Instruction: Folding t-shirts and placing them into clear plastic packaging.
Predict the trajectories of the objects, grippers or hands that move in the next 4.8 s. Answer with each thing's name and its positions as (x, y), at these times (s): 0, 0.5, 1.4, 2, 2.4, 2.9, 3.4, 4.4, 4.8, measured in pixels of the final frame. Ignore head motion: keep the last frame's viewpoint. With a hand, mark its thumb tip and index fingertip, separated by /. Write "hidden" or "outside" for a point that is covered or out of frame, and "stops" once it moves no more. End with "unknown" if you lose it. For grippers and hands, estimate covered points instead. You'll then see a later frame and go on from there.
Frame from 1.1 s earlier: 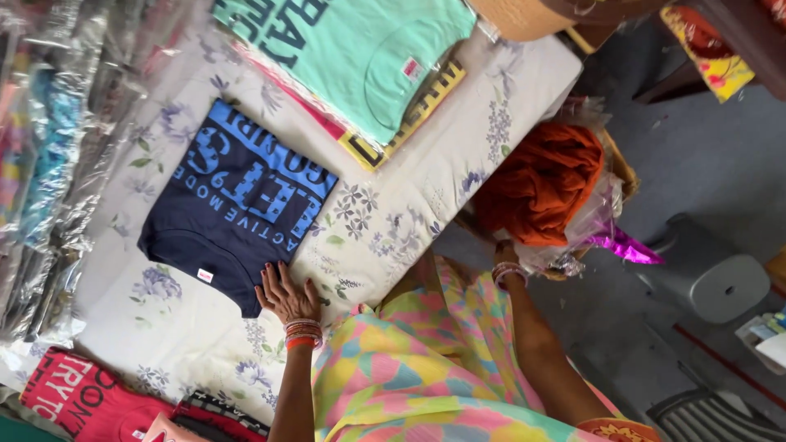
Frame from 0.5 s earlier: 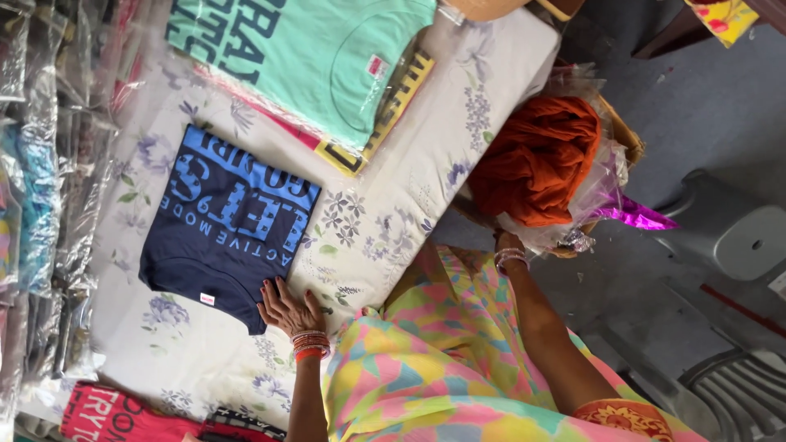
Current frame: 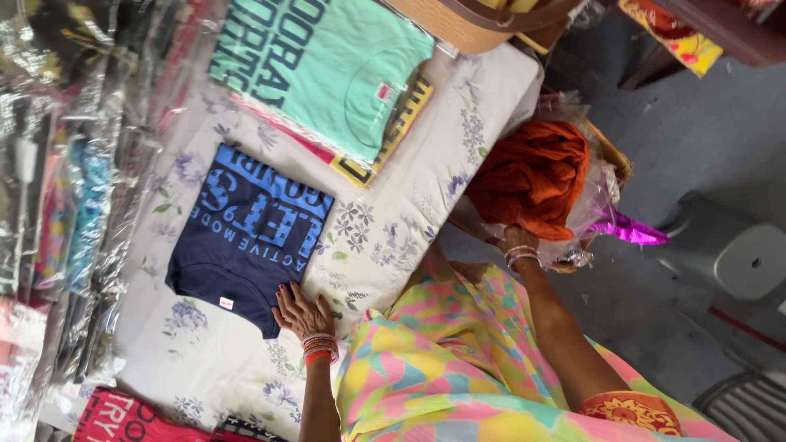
clear plastic bag: (494, 238) (493, 229) outside (230, 378) (244, 369) (257, 358) (218, 428) (222, 391) (225, 388)
left hand: (318, 294)/(291, 282) (323, 296)/(295, 283) outside/(244, 399) (211, 441)/outside (227, 427)/outside (353, 346)/(323, 333) outside (289, 340)/(247, 345) (322, 358)/(270, 359)
right hand: (492, 241)/(508, 236) (493, 219)/(502, 226) outside (326, 365)/(304, 380) (332, 327)/(315, 324) (353, 222)/(352, 187) (359, 213)/(362, 177) (366, 203)/(371, 169) (364, 202)/(369, 169)

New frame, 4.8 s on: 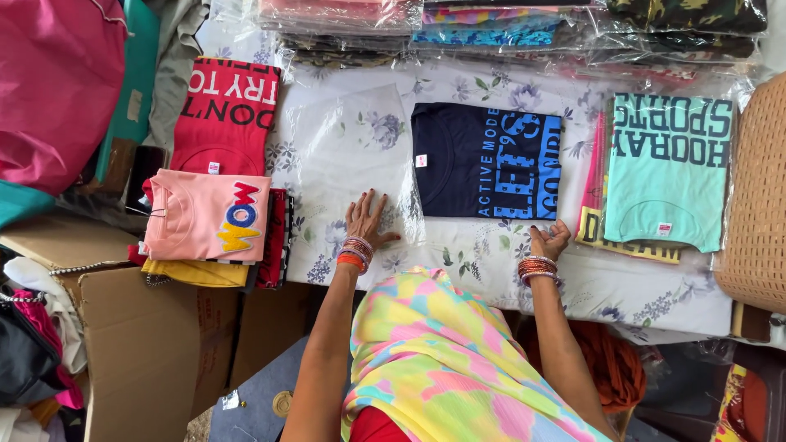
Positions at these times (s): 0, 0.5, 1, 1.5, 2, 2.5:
navy t-shirt with blue lettering: (486, 162) (486, 162) (486, 162) (466, 166) (467, 165) (455, 141)
clear plastic bag: (350, 166) (343, 156) (327, 133) (326, 120) (332, 117) (324, 117)
left hand: (401, 238)/(384, 195) (374, 172)/(363, 160) (379, 150)/(378, 150) (400, 123)/(403, 96) (414, 126)/(410, 105) (403, 107)/(396, 110)
right hand: (532, 225)/(560, 220) (525, 211)/(540, 218) (425, 206)/(426, 207) (419, 204)/(432, 214) (412, 193)/(420, 203) (446, 163)/(474, 164)

